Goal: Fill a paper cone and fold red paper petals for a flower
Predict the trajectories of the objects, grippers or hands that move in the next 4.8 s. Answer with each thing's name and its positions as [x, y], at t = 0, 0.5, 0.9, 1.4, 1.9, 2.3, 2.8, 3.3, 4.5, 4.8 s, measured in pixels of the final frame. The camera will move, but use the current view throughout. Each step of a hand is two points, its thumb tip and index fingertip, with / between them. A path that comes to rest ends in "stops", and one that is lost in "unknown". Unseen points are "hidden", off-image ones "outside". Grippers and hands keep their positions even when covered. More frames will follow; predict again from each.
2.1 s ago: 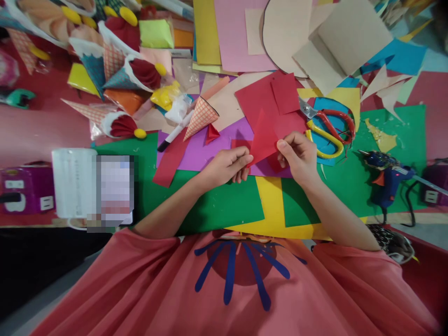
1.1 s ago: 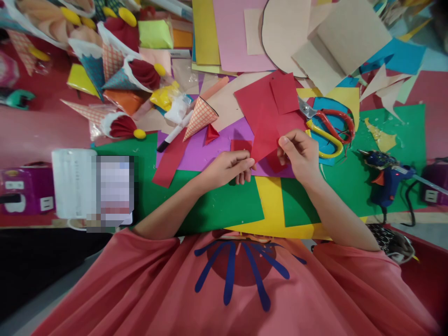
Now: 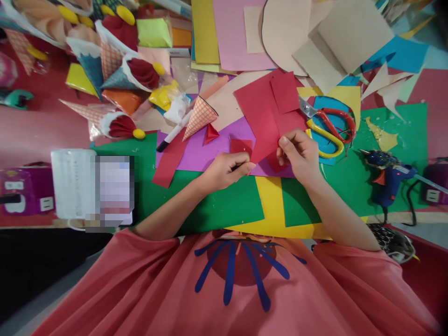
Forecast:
small red paper square: [265, 141] [254, 151] [255, 149] [261, 152] [252, 145] [252, 146] [252, 157] [255, 168] [267, 150] [261, 145]
left hand: [260, 164]/[240, 176] [255, 151]/[240, 159] [249, 146]/[239, 149] [260, 169]/[253, 145] [240, 140]/[234, 133] [240, 141]/[234, 134] [250, 154]/[254, 144] [250, 163]/[253, 159] [248, 153]/[242, 149] [247, 145]/[239, 143]
right hand: [280, 138]/[281, 149] [267, 149]/[273, 157] [265, 150]/[270, 157] [259, 165]/[269, 166] [270, 148]/[278, 153] [272, 143]/[280, 149] [264, 154]/[258, 150] [269, 165]/[255, 162] [284, 132]/[283, 132] [274, 139]/[279, 117]

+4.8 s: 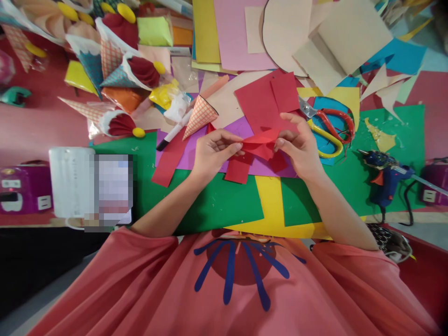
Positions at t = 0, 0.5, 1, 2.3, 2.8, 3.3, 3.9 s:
small red paper square: [261, 145] [256, 148] [253, 143] [258, 143] [259, 147] [257, 153] [256, 154]
left hand: [247, 145]/[239, 142] [246, 146]/[237, 137] [240, 141]/[234, 125] [249, 156]/[248, 152] [252, 155]/[245, 159] [249, 153]/[246, 144] [248, 150]/[248, 143]
right hand: [274, 139]/[279, 117] [267, 148]/[270, 123] [274, 145]/[269, 143] [268, 155]/[270, 152] [269, 151]/[276, 134] [264, 150]/[265, 142] [263, 150]/[264, 145]

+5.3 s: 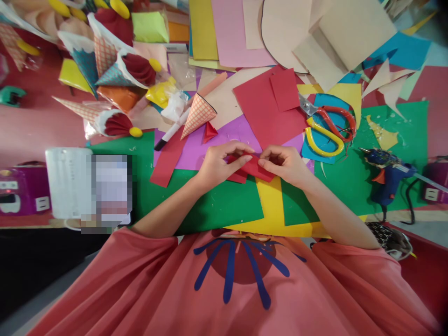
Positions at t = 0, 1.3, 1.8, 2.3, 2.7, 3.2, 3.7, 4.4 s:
small red paper square: [256, 168] [255, 155] [255, 155] [252, 161] [254, 168] [254, 168] [254, 169] [254, 172]
left hand: [251, 157]/[253, 153] [257, 153]/[242, 162] [256, 152]/[242, 160] [255, 151]/[238, 161] [257, 158]/[238, 167] [254, 153]/[240, 165] [251, 153]/[239, 165] [250, 152]/[243, 163]

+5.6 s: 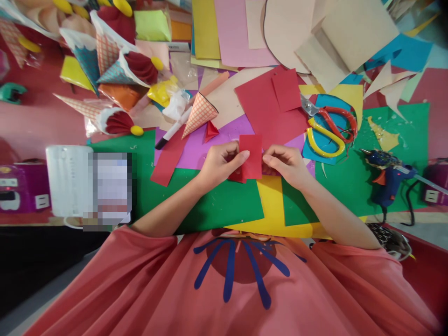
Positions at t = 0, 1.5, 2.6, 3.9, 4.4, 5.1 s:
small red paper square: [251, 157] [260, 148] [262, 145] [260, 148] [260, 150] [264, 150]
left hand: [255, 151]/[238, 164] [260, 153]/[247, 164] [253, 156]/[241, 167] [257, 165]/[259, 132] [258, 169]/[259, 128] [251, 154]/[258, 141]
right hand: [261, 156]/[266, 165] [263, 150]/[271, 160] [267, 146]/[271, 158] [265, 148]/[270, 159] [270, 148]/[269, 157] [267, 152]/[272, 159]

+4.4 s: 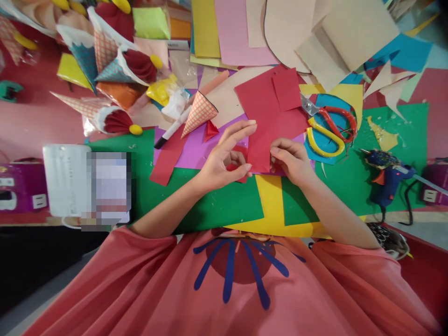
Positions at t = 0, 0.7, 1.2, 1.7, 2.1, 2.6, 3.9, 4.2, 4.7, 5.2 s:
small red paper square: [260, 149] [264, 150] [259, 158] [253, 155] [253, 146] [249, 142] [258, 143] [257, 150] [254, 157] [254, 161]
left hand: [258, 168]/[259, 128] [251, 154]/[258, 141] [259, 162]/[260, 142] [251, 148]/[248, 139] [243, 141]/[236, 134] [239, 138]/[232, 132] [251, 155]/[248, 156] [250, 155]/[250, 140] [254, 156]/[251, 141] [255, 157]/[253, 151]
right hand: [270, 147]/[269, 156] [268, 152]/[272, 158] [259, 163]/[260, 167] [261, 159]/[264, 164] [267, 146]/[274, 155] [275, 150]/[263, 141] [266, 155]/[270, 153] [265, 152]/[269, 134] [260, 157]/[258, 146] [258, 158]/[256, 153]

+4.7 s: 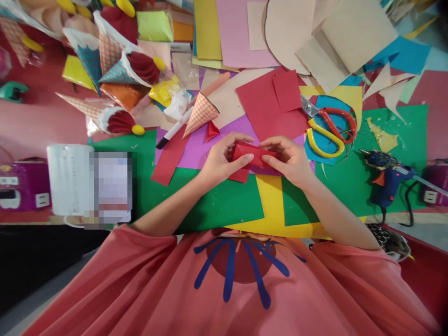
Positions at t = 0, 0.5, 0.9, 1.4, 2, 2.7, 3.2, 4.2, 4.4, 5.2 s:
left hand: [255, 156]/[251, 142] [255, 157]/[254, 152] [255, 161]/[256, 153] [249, 151]/[251, 146] [252, 156]/[257, 153] [257, 158]/[253, 145] [257, 153]/[244, 156] [255, 147]/[241, 153] [253, 146]/[242, 151] [254, 146]/[243, 155]
right hand: [260, 157]/[259, 147] [259, 158]/[256, 153] [257, 157]/[260, 162] [261, 153]/[264, 159] [259, 156]/[262, 162] [259, 158]/[266, 163] [261, 154]/[269, 159] [256, 160]/[266, 163] [255, 162]/[265, 165] [257, 158]/[268, 163]

